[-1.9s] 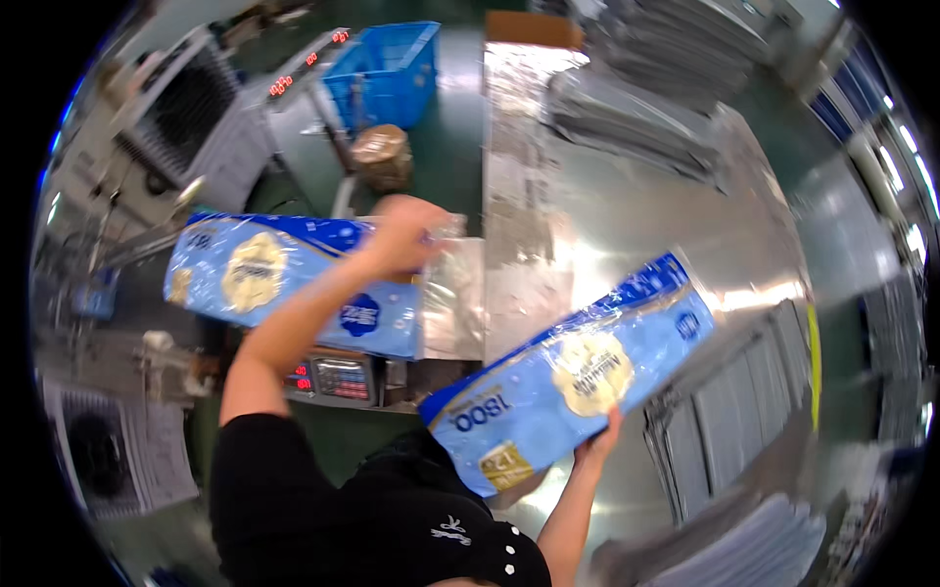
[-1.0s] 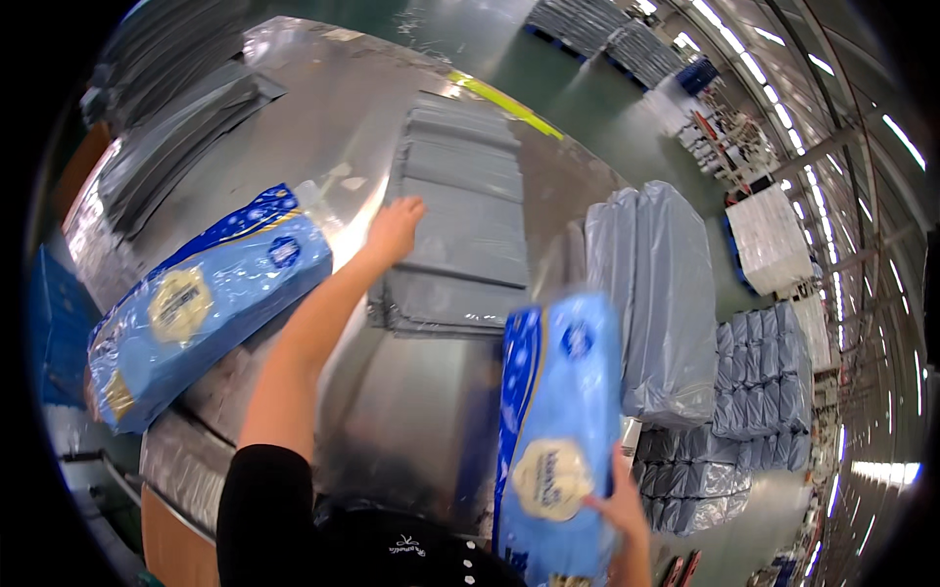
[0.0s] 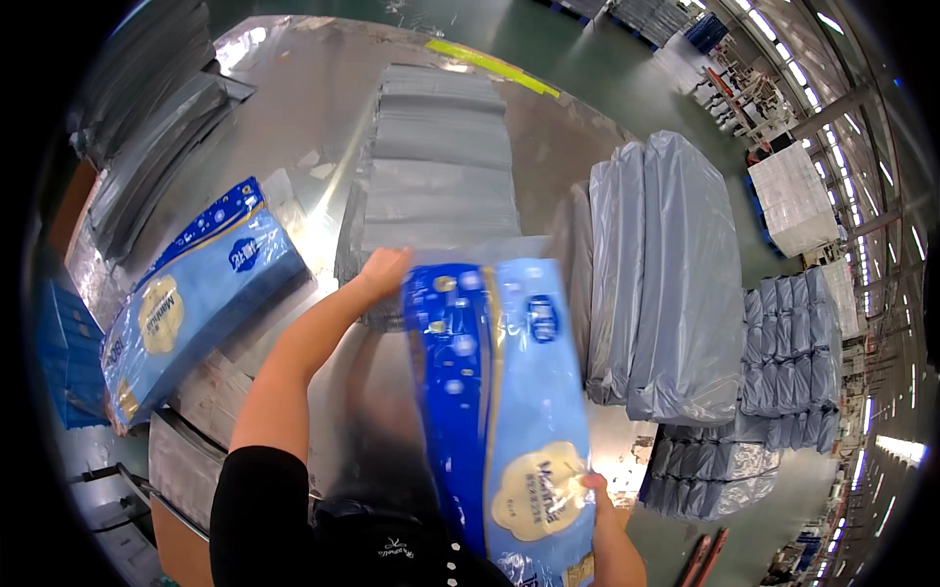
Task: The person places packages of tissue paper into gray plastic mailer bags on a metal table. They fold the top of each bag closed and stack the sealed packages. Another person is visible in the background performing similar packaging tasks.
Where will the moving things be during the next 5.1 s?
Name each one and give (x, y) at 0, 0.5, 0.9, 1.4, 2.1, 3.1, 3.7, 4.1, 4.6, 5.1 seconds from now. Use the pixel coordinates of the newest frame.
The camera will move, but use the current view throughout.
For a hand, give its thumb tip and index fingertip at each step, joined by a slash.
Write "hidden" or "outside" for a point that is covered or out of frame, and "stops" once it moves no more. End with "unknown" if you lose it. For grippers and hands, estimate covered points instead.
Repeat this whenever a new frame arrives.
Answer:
blue tissue paper pack: (499, 426) (479, 362) (437, 338) (428, 393) hidden hidden hidden hidden hidden hidden
gray plastic mailer bag: (441, 183) (445, 151) (442, 140) (433, 208) (425, 311) (408, 317) (419, 312) (413, 286) (410, 281) (413, 260)
left hand: (407, 273)/(410, 262) (386, 217)/(388, 209) (383, 198)/(379, 183) (361, 342)/(362, 335) (345, 449)/(344, 450) (299, 429)/(302, 429) (377, 422)/(398, 414) (337, 440)/(345, 418) (322, 392)/(317, 391) (325, 348)/(337, 354)
right hand: (585, 461)/(556, 433) (536, 379)/(512, 373) (503, 215)/(507, 202) (489, 349)/(484, 340) (478, 458)/(494, 456) (381, 486)/(382, 477) (395, 466)/(394, 453) (423, 415)/(431, 412) (463, 451)/(471, 443) (465, 358)/(454, 342)

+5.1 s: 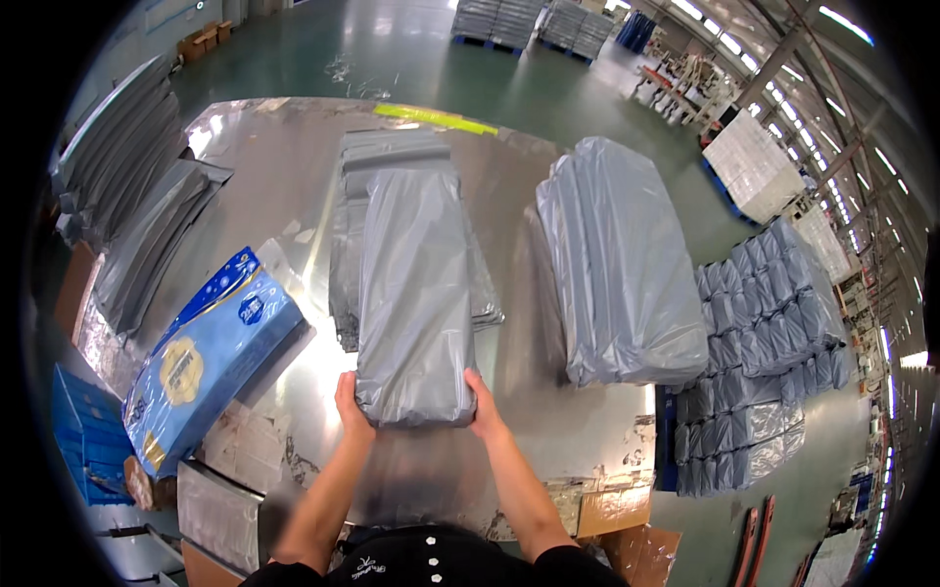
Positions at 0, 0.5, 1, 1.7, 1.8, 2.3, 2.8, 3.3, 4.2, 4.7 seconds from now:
blue tissue paper pack: (206, 357) (206, 357) (210, 348) (246, 370) (258, 369) (288, 348) (463, 379) (450, 408) (443, 425) (445, 441)
gray plastic mailer bag: (416, 293) (655, 221) (676, 243) stops
left hand: (351, 373)/(361, 377) (605, 358)/(601, 337) (295, 285)/(285, 266) (204, 365)/(190, 355) (204, 350)/(193, 337) (224, 327)/(208, 345) (402, 363)/(397, 384) (385, 284)/(381, 282) (385, 316)/(381, 307) (374, 338)/(370, 327)
right hand: (474, 370)/(463, 361) (747, 375)/(726, 344) (754, 351)/(761, 348) (556, 305)/(564, 274) (429, 393)/(434, 367) (326, 396)/(375, 357) (520, 326)/(539, 311) (482, 285)/(487, 277) (496, 284)/(495, 283) (487, 307)/(487, 315)

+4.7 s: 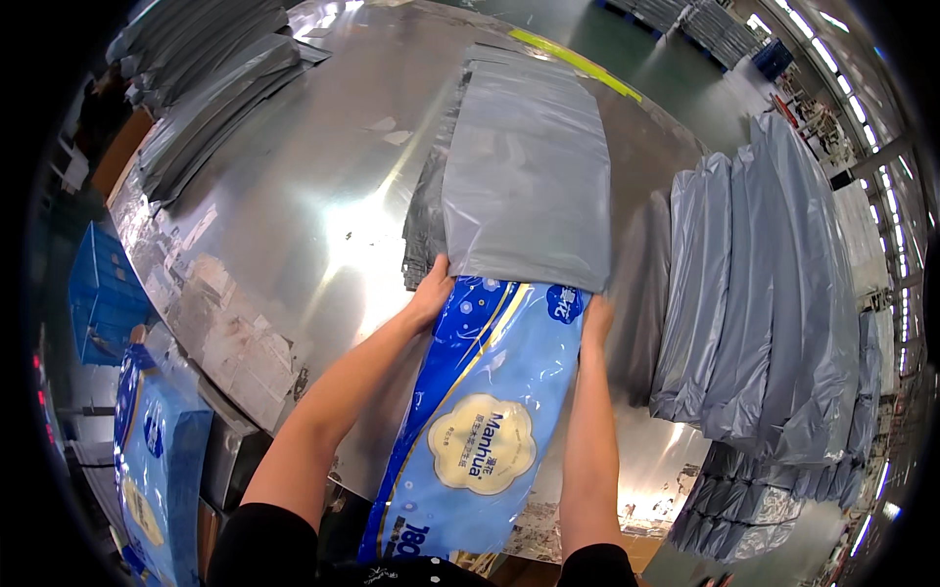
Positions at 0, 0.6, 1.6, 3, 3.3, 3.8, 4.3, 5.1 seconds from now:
gray plastic mailer bag: (526, 176) (476, 356) (480, 359) (509, 382) (531, 354) (541, 302) hidden (885, 447)
left hand: (446, 277)/(446, 262) (381, 462)/(385, 453) (362, 454)/(368, 457) (369, 471)/(381, 450) (363, 437)/(358, 433) (399, 360)/(407, 352) outside/(603, 576) unknown
right hand: (590, 287)/(584, 295) (516, 505)/(517, 499) (369, 475)/(372, 466) (540, 495)/(536, 486) (555, 484)/(556, 478) (557, 407)/(565, 386) unknown

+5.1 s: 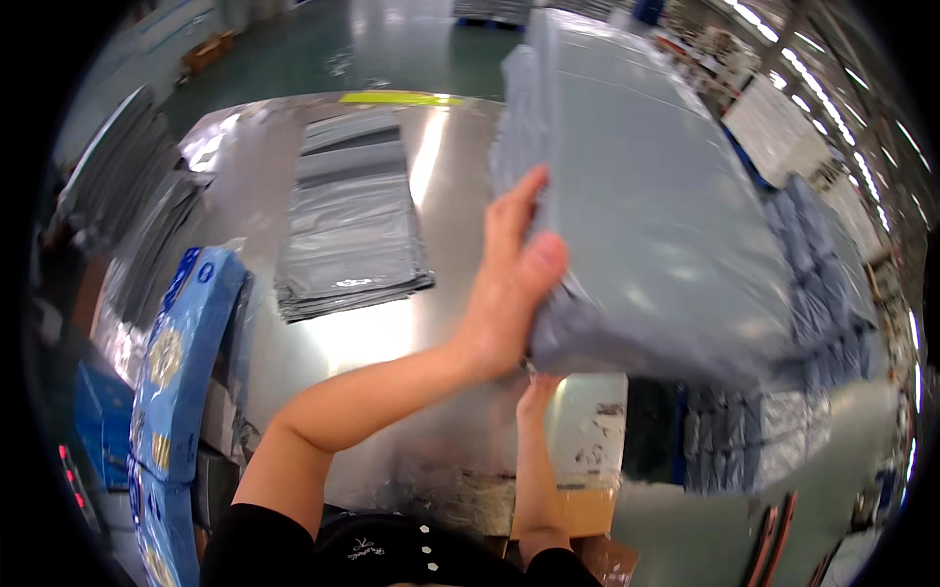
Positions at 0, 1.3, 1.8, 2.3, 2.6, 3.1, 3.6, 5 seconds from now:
blue tissue paper pack: (182, 355) (209, 376) (207, 378) (447, 481) (415, 464) (366, 471) (351, 383) (367, 505)
blue tissue paper pack: (162, 531) (174, 534) (145, 358) (193, 292) stops
gray plastic mailer bag: (654, 205) (644, 108) stops
gray plastic mailer bag: (350, 220) (350, 220) (350, 220) (363, 249) (356, 244) (359, 246) (352, 202) (378, 344)
left hand: (569, 244)/(545, 174) (129, 447)/(125, 453) (103, 274)/(99, 282) (337, 341)/(343, 322) (336, 344)/(334, 326) (330, 326)/(332, 316) (304, 271)/(307, 264) (310, 469)/(313, 463)
right hand: (565, 370)/(571, 367) (239, 356)/(247, 343) (327, 437)/(375, 361) (499, 547)/(538, 521) (509, 521)/(539, 488) (455, 496)/(470, 470) (424, 423)/(427, 400) (434, 501)/(428, 469)

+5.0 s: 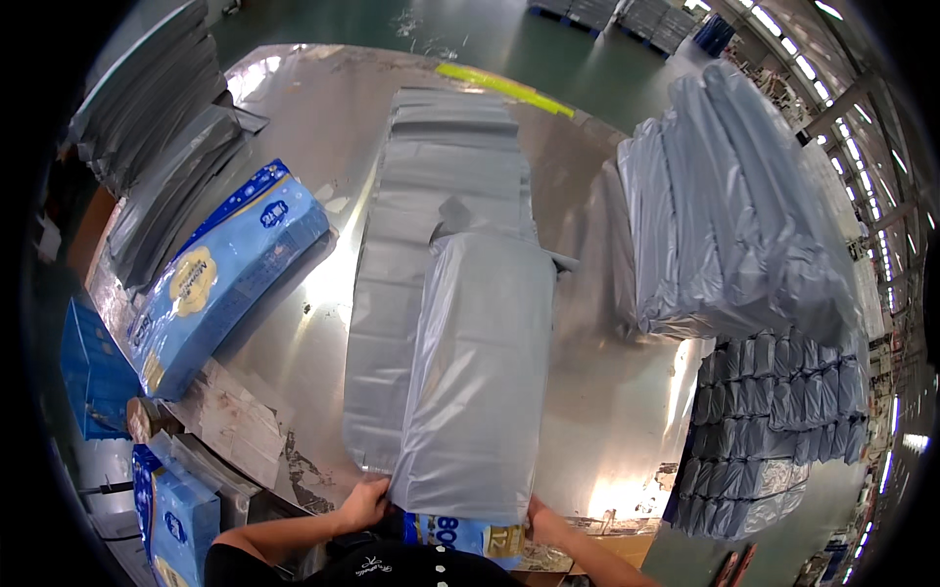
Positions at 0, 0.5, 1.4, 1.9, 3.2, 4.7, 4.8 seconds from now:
blue tissue paper pack: (179, 525) (179, 525) (179, 525) (179, 525) (179, 525) (234, 431) (240, 417)
gray plastic mailer bag: (477, 367) (475, 323) (472, 341) (474, 344) (480, 314) (619, 231) (619, 231)
left hand: (387, 496)/(389, 490) (366, 441)/(365, 433) (382, 484)/(385, 486) (390, 489)/(399, 491) (383, 455)/(385, 446) (148, 407)/(149, 423) (159, 413)/(165, 436)
right hand: (518, 520)/(515, 491) (511, 470)/(530, 474) (445, 492)/(450, 484) (437, 497)/(441, 490) (543, 469)/(541, 463) (497, 373)/(513, 345) (464, 397)/(479, 366)

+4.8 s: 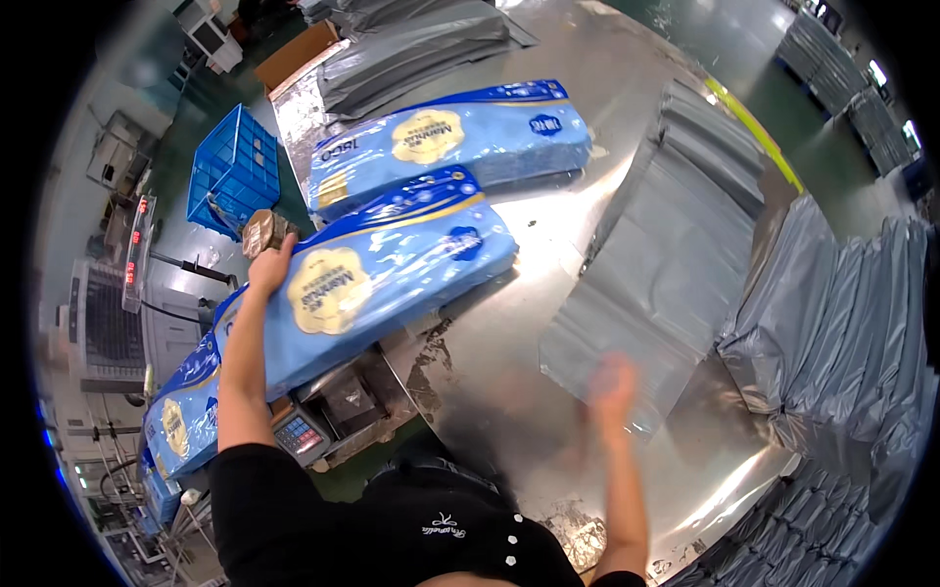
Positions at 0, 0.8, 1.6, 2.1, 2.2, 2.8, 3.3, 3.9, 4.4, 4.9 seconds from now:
blue tissue paper pack: (367, 279) (725, 477) (551, 477) (596, 463) (612, 447) (618, 344) (608, 384) (575, 420) (536, 472) hidden
gray plastic mailer bag: (661, 286) (661, 286) (667, 273) (681, 222) (692, 212) (682, 175) (699, 232) (676, 268) (616, 326) (609, 333)
left hand: (289, 235)/(278, 259) (556, 334)/(551, 327) (615, 316)/(602, 306) (586, 299)/(592, 295) (609, 283)/(613, 278) (628, 189)/(632, 187) (632, 238)/(641, 231) (566, 310)/(581, 292) (454, 422)/(466, 415) (457, 431)/(449, 432)
right hand: (611, 368)/(637, 347) (680, 571)/(744, 541) (625, 548)/(617, 521) (646, 512)/(629, 489) (656, 489)/(640, 466) (702, 270)/(703, 268) (739, 302)/(739, 308) (677, 387)/(679, 384) (559, 500)/(569, 501) (507, 464)/(513, 457)

